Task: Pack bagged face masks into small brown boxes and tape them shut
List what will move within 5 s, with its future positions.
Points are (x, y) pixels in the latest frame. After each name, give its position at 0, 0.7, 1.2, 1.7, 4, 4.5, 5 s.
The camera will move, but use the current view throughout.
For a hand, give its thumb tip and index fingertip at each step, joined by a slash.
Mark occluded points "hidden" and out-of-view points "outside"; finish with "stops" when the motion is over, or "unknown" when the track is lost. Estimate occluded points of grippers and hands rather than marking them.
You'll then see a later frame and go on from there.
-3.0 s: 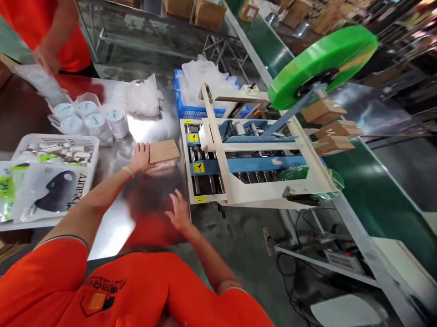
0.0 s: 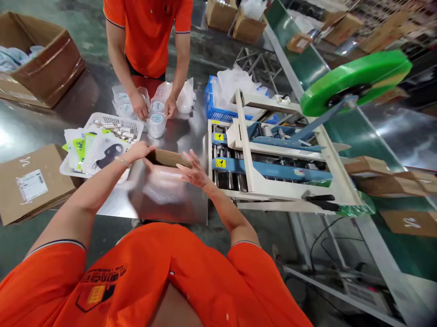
small brown cardboard box: (167, 164) (172, 168) (165, 169) (158, 164) (171, 163) (171, 163) (163, 164)
bagged black mask marked beauty: (109, 153) (109, 153) (109, 153) (109, 153) (109, 153) (108, 160) (101, 131)
left hand: (157, 148)/(148, 157) (162, 171)/(159, 172) (167, 162)/(155, 152) (153, 175)/(145, 154) (168, 177)/(161, 161) (169, 171)/(162, 157) (161, 164)/(154, 157)
right hand: (175, 178)/(176, 170) (171, 163)/(170, 169) (170, 187)/(171, 162) (146, 201)/(149, 197) (148, 137)/(148, 136) (101, 150)/(92, 148) (118, 122)/(119, 125)

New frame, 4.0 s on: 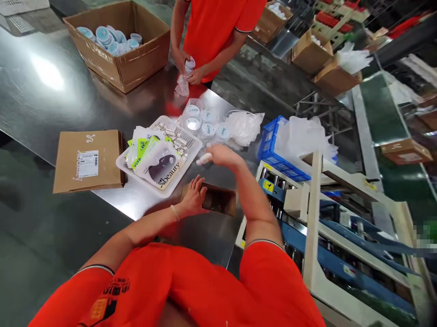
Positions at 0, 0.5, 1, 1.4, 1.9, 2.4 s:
small brown cardboard box: (217, 200) (218, 200) (212, 200) (204, 206) (207, 197) (205, 195)
bagged black mask marked beauty: (161, 166) (158, 169) (173, 146) (213, 191) (206, 197) (205, 193)
left hand: (209, 212)/(208, 193) (213, 208)/(210, 188) (212, 201)/(204, 187) (191, 184)/(189, 182) (208, 203)/(202, 197) (208, 200)/(199, 193)
right hand: (205, 162)/(205, 160) (157, 157)/(150, 151) (193, 144)/(190, 144) (215, 205)/(210, 205) (204, 201)/(202, 199) unknown

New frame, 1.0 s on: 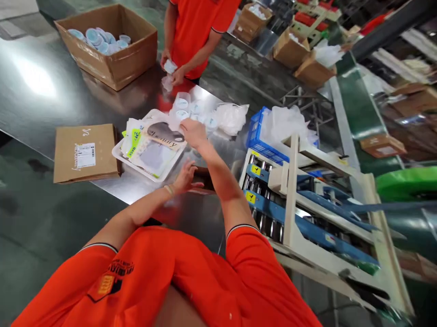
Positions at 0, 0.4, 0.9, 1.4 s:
small brown cardboard box: (203, 180) (196, 187) (199, 180) (197, 178)
bagged black mask marked beauty: (164, 132) (203, 173) (198, 180) (197, 176)
left hand: (202, 180)/(196, 170) (183, 168)/(182, 166) (199, 184)/(195, 181) (200, 182)/(192, 177)
right hand: (182, 129)/(180, 130) (205, 184)/(201, 185) (196, 183)/(195, 182) unknown

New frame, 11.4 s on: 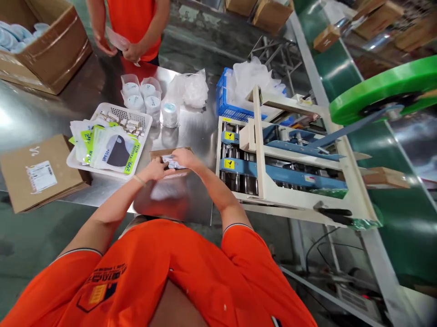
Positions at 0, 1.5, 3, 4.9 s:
small brown cardboard box: (171, 163) (222, 143) hidden (380, 176)
small brown cardboard box: (42, 172) hidden (71, 188) (174, 173)
left hand: (175, 173)/(168, 168) (218, 151)/(216, 132) (38, 211)/(1, 205) (173, 173)/(164, 163)

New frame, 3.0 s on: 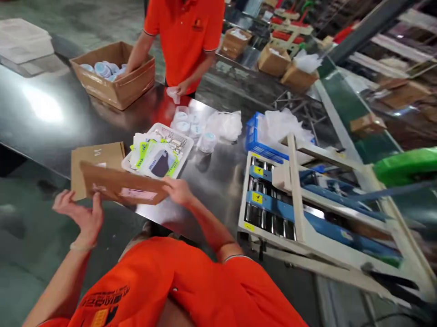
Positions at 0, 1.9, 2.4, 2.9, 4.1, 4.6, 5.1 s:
small brown cardboard box: (126, 186) (208, 195) (215, 177) (204, 186) stops
left hand: (105, 200)/(84, 188) (208, 194)/(201, 184) (200, 182)/(188, 166) (194, 200)/(197, 176) (202, 195)/(198, 186) (204, 197)/(198, 187) (206, 197)/(200, 181)
right hand: (162, 187)/(160, 184) (210, 198)/(218, 180) (225, 186)/(224, 181) (207, 146)/(211, 136) unknown

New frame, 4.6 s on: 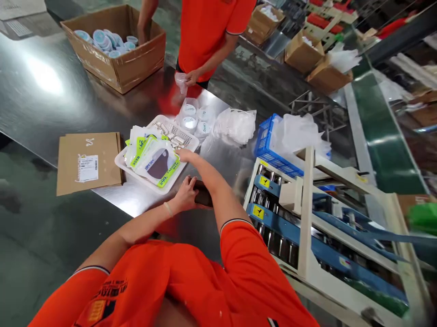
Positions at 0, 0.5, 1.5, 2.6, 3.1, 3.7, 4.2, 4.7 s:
small brown cardboard box: (203, 193) (207, 194) hidden hidden (203, 193) (202, 193) (202, 191) (272, 194)
bagged dark mask with green label: (157, 164) (157, 164) (159, 164) (206, 189) (203, 194) (204, 189) hidden hidden
right hand: (181, 156)/(177, 152) (192, 157)/(190, 152) (157, 151)/(154, 149) (208, 200)/(205, 199) (201, 197)/(201, 195) (212, 181)/(214, 180) (206, 210)/(211, 185) (209, 243)/(212, 229)

